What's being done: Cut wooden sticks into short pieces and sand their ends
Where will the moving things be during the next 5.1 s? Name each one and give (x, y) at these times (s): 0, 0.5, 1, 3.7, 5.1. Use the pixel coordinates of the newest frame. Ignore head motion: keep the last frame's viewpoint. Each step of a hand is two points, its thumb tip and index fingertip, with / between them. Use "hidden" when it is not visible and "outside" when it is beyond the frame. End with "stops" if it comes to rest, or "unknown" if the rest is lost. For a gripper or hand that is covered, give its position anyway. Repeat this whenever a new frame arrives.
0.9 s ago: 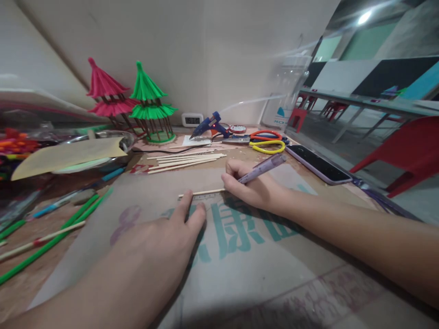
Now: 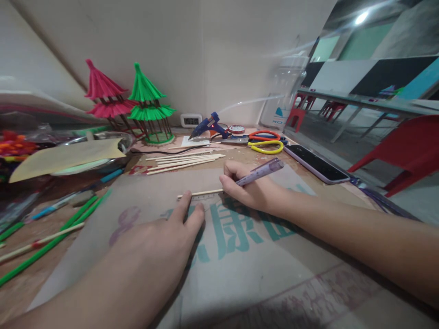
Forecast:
purple pen: (255, 175) (255, 173) (257, 171) (259, 115) hidden
left hand: (168, 238)/(199, 213) (170, 238)/(199, 212) (167, 239)/(198, 213) (160, 224)/(172, 220) (175, 170)/(177, 176)
right hand: (220, 179)/(232, 185) (220, 179)/(232, 185) (221, 177)/(233, 184) (259, 105)/(259, 139) (260, 149)/(252, 137)

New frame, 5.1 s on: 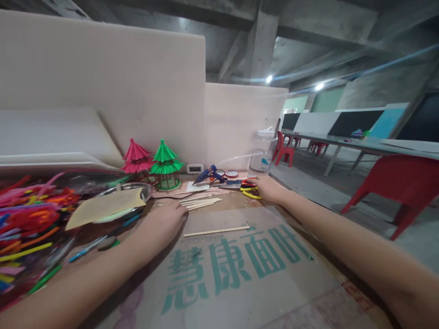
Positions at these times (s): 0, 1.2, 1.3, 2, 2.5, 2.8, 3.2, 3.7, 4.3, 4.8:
dark blue hand cutter: hidden (264, 163) (269, 153) (244, 171) (243, 190) (235, 199) (231, 202) (232, 202) (216, 212) (228, 189)
thin wooden stick: hidden hidden (191, 189) (228, 210) (203, 173) (209, 169) (224, 186) (222, 175) (225, 181) (217, 156)
left hand: (185, 214)/(186, 218) (180, 211)/(183, 212) (191, 203)/(191, 205) (229, 234)/(228, 208) (199, 191)/(212, 182) (209, 189)/(203, 193) (215, 206)/(202, 208) (208, 201)/(214, 198) (227, 231)/(217, 197) (200, 190)/(186, 224)
right hand: (254, 192)/(247, 181) (251, 166)/(253, 167) (252, 152)/(255, 156) (233, 154)/(225, 172) (229, 189)/(223, 187) (216, 215)/(215, 203) (214, 223)/(217, 213) (215, 219)/(215, 201) (223, 221)/(215, 189) (218, 213)/(225, 212)

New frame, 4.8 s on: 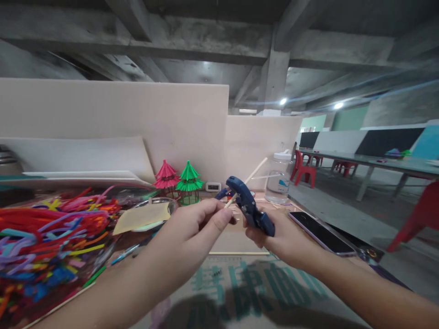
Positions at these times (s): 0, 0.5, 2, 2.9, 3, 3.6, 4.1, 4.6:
dark blue hand cutter: (250, 208) (250, 216) (270, 237) (246, 220) (245, 222) (245, 215) (262, 226) (269, 238)
thin wooden stick: (246, 182) (246, 186) (316, 291) (240, 185) (235, 188) (237, 187) (285, 249) (307, 302)
left hand: (233, 208)/(220, 236) (231, 215)/(232, 233) (228, 239)/(244, 260) (221, 212)/(222, 222) (222, 212)/(218, 232) (226, 212)/(229, 225) (228, 226)/(240, 239) (236, 235)/(244, 259)
right hand: (242, 231)/(247, 231) (245, 245)/(238, 235) (281, 209)/(272, 200) (245, 245)/(232, 237) (247, 247)/(234, 244) (242, 240)/(240, 231) (279, 208)/(271, 200) (291, 206)/(282, 201)

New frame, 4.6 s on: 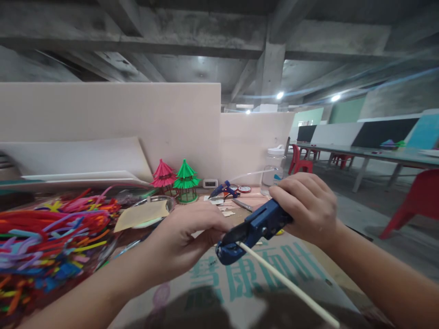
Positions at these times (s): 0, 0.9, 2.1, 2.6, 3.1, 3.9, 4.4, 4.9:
dark blue hand cutter: (255, 228) (259, 239) (257, 229) (245, 234) (260, 240) (285, 264) (284, 266) (271, 241)
thin wooden stick: (281, 278) (279, 292) (281, 276) (264, 255) (296, 285) outside outside (320, 291)
left hand: (224, 226)/(231, 246) (233, 238)/(239, 255) (235, 257)/(249, 212) (246, 260)/(247, 221) (261, 295)/(257, 228) (254, 283)/(267, 287) (257, 286)/(265, 289) (236, 251)/(245, 267)
right hand: (276, 199)/(267, 195) (271, 199)/(270, 198) (269, 204)/(259, 197) (258, 210)/(254, 208) (269, 207)/(266, 203) (290, 214)/(287, 203) (272, 207)/(285, 203) (279, 200)/(276, 199)

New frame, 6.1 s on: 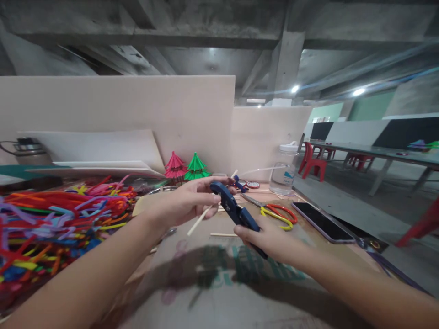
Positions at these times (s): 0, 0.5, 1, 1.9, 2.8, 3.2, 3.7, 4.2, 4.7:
dark blue hand cutter: (237, 213) (234, 214) (252, 201) (304, 165) (290, 163) (284, 178) (285, 181) (271, 205) (269, 209)
thin wooden stick: (209, 207) (211, 212) (213, 210) (201, 240) (207, 223) (208, 220) hidden hidden hidden
left hand: (224, 201)/(233, 184) (223, 208)/(233, 192) (224, 209)/(237, 190) (225, 230)/(247, 193) unknown

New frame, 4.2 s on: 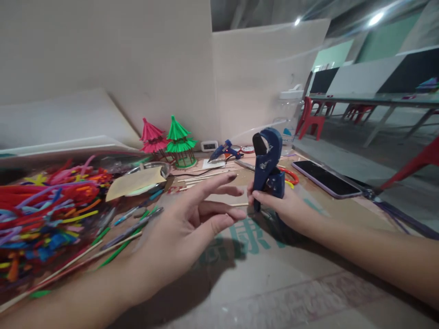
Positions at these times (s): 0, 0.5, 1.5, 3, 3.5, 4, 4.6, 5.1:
dark blue hand cutter: (268, 167) (265, 173) (253, 192) (251, 205) (254, 191) (267, 219) (278, 232) (280, 241)
thin wooden stick: (232, 205) (232, 205) (236, 151) (240, 166) (274, 161) (302, 270) (296, 294) (300, 302)
left hand: (233, 221)/(235, 181) (207, 196)/(214, 191) (198, 179)/(209, 177) (217, 200)/(228, 220) (212, 205)/(212, 226) (219, 221)/(223, 241) (220, 240)/(237, 271) (214, 245)/(247, 274)
right hand: (249, 193)/(250, 190) (249, 197)/(248, 193) (241, 213)/(236, 203) (244, 231)/(238, 228) (260, 204)/(245, 183) (291, 182)/(275, 161) (295, 178)/(289, 176) (282, 192)/(292, 182)

